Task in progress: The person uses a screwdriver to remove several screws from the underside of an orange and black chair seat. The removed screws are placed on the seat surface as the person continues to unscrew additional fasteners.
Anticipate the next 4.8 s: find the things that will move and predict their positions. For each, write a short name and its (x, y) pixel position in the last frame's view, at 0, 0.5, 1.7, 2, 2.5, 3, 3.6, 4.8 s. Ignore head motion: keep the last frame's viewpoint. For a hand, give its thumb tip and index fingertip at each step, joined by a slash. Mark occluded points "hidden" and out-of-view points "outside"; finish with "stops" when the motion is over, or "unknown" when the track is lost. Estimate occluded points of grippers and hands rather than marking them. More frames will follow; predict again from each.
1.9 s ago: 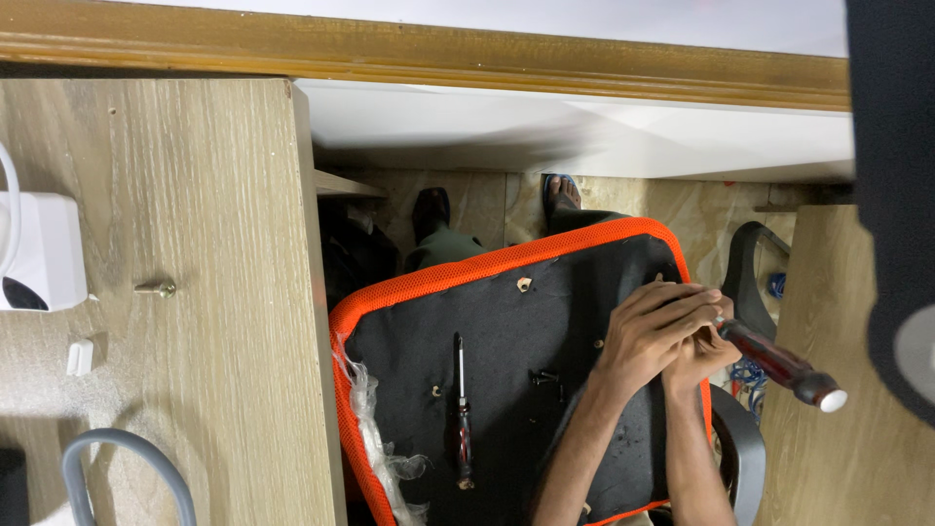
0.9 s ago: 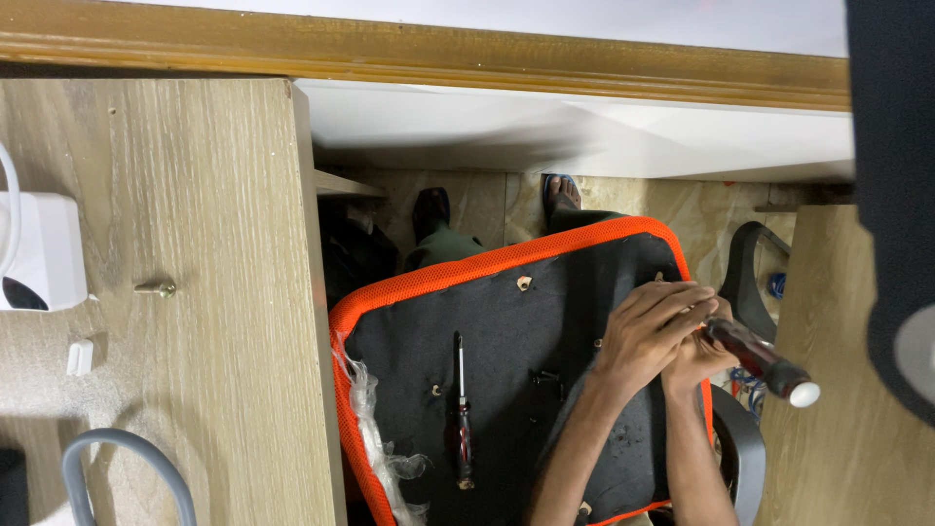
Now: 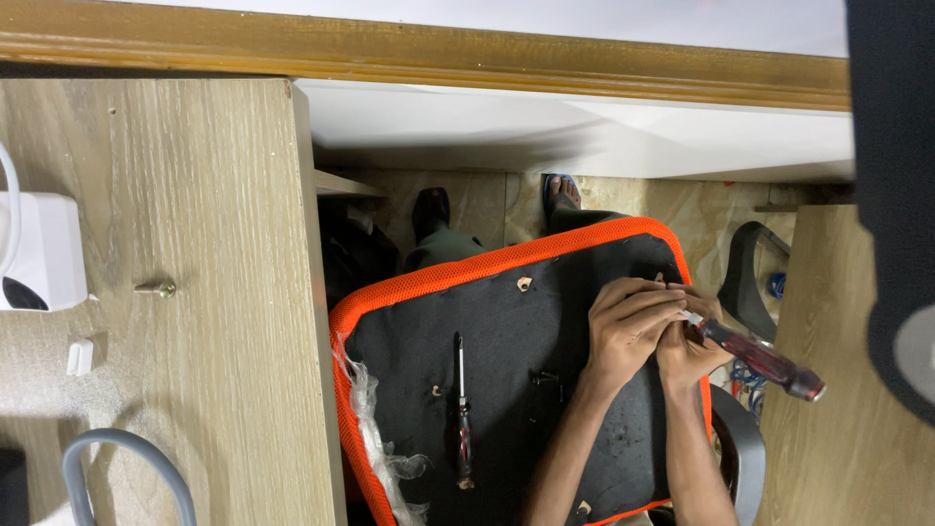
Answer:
orange and black chair seat: (526, 387) (526, 387) (526, 387) (526, 387) (526, 387) (542, 382) (542, 382) (562, 382)
red and black screwdriver with silver cap: (730, 340) (727, 325) (726, 313) (723, 312) (721, 313) (748, 318) (748, 317) (777, 314)
left hand: (678, 311)/(681, 301) (663, 310)/(671, 298) (639, 301)/(641, 283) (598, 331)/(602, 305) (571, 349)/(580, 330) (619, 391)/(604, 326) (638, 392)/(639, 390) (469, 274)/(448, 252)
right hand: (673, 298)/(674, 295) (681, 322)/(694, 295) (692, 302)/(725, 295) (690, 300)/(722, 293) (687, 300)/(715, 295) (716, 303)/(743, 300) (715, 302)/(739, 298) (749, 317)/(767, 299)

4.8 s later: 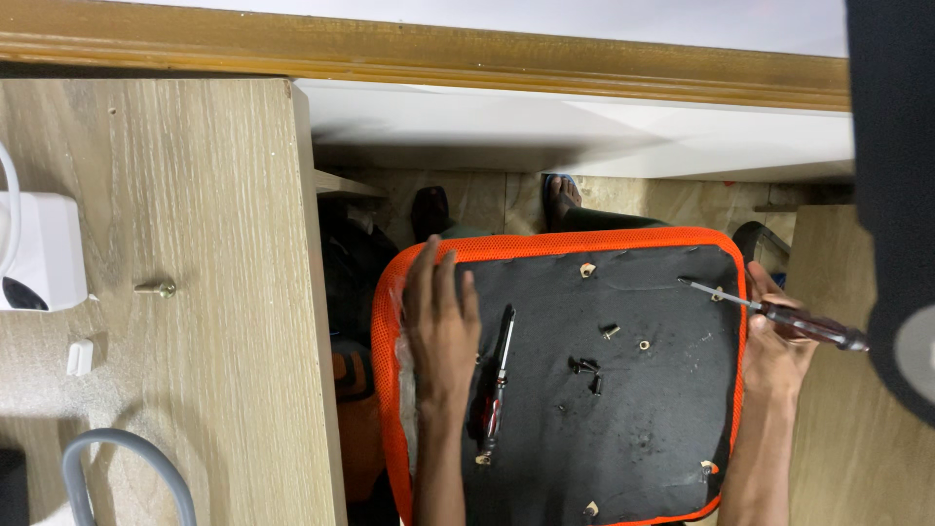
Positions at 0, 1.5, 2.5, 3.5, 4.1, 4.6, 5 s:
orange and black chair seat: (564, 383) (591, 364) (564, 357) stops
red and black screwdriver with silver cap: (779, 314) (810, 319) (781, 285) (733, 319) (751, 376) (741, 449) hidden
left hand: (470, 275)/(448, 253) (569, 340)/(570, 311) (577, 351)/(594, 322) (623, 323)/(629, 292) (602, 368)/(606, 346) (614, 434)/(612, 427) (629, 521)/(615, 489)
right hand: (751, 316)/(769, 299) (794, 318)/(829, 320) (763, 284)/(789, 277) (712, 318)/(729, 304) (724, 377)/(741, 360) (710, 438)/(733, 427) (652, 507)/(654, 500)

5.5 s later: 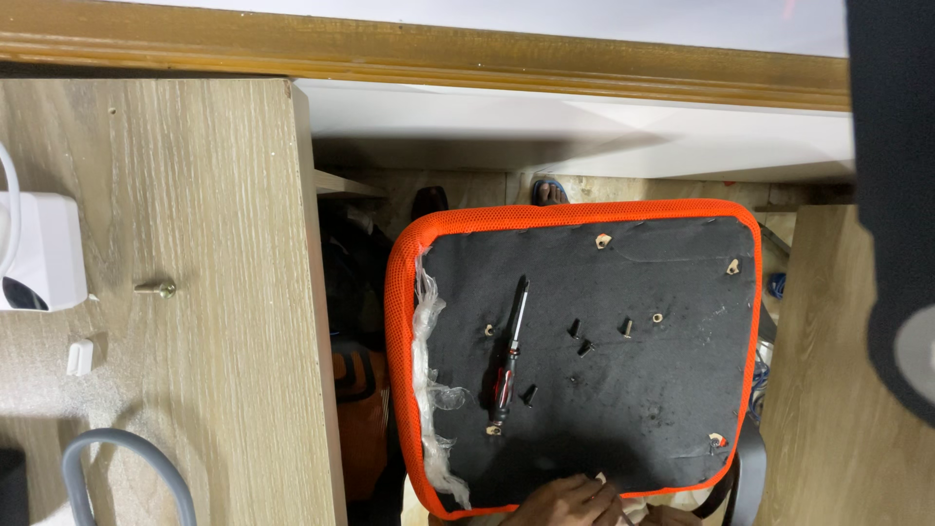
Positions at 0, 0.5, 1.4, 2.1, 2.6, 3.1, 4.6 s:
orange and black chair seat: (573, 357) (573, 357) (571, 330) (570, 288) stops
red and black screwdriver with silver cap: hidden hidden hidden (630, 494) (639, 497) (652, 488) (641, 475)
left hand: (620, 520)/(615, 501) (614, 516)/(612, 505) (602, 495)/(605, 467) (597, 440)/(594, 429) (607, 456)/(617, 447) (608, 451)/(609, 444) (596, 441)/(600, 431)
right hand: (632, 502)/(638, 505) (628, 507)/(634, 508) (618, 506)/(625, 502) (608, 491)/(627, 470) (619, 500)/(623, 471) (622, 493)/(640, 460) (613, 473)/(629, 445)

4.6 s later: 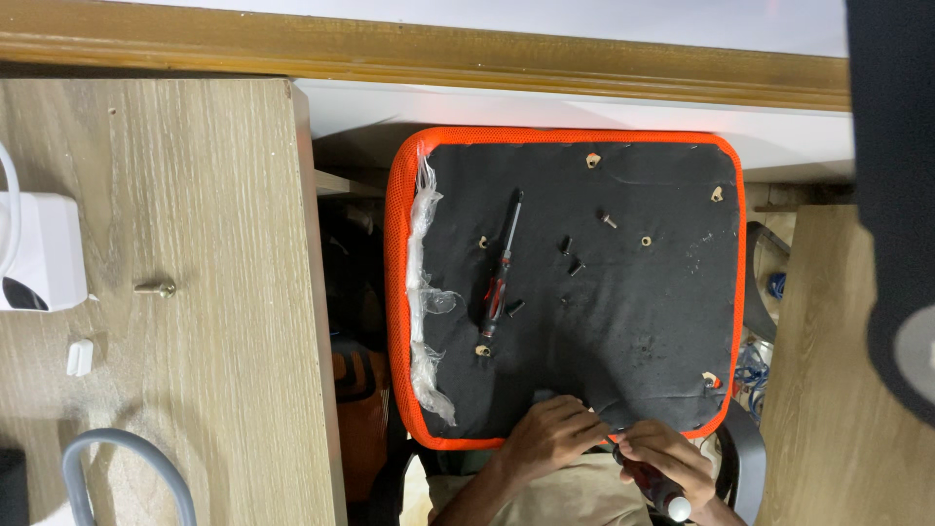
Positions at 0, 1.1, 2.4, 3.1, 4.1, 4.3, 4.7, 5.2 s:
red and black screwdriver with silver cap: (643, 473) (641, 465) (649, 449) (637, 436) (633, 437) (636, 430) (630, 421) (631, 415)
right hand: (615, 471)/(631, 443) (625, 484)/(627, 446) (628, 461)/(634, 428) (625, 435)/(626, 417) (627, 443)/(622, 421) (627, 454)/(615, 414) (619, 440)/(620, 403) (629, 435)/(617, 398)

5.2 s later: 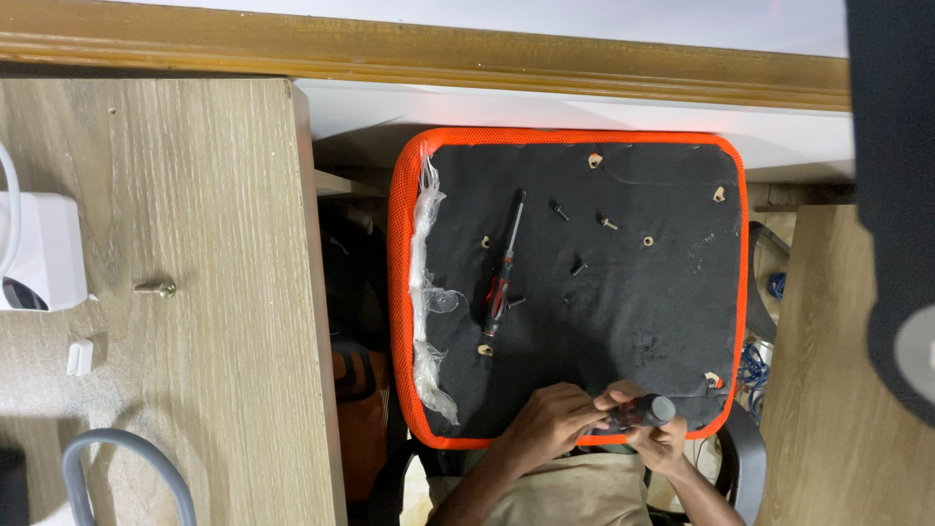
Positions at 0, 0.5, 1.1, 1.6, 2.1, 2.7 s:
red and black screwdriver with silver cap: (631, 415) (637, 418) (669, 390) (669, 367) (665, 363) (662, 360)
left hand: (602, 424)/(605, 415) (609, 442)/(609, 413) (592, 414)/(585, 425) (607, 427)/(582, 425) (610, 420)/(571, 421) (599, 415)/(576, 418)
right hand: (629, 434)/(617, 398) (631, 419)/(626, 400) (662, 403)/(661, 378) (674, 380)/(666, 347) (667, 380)/(658, 350) (665, 379)/(656, 348)

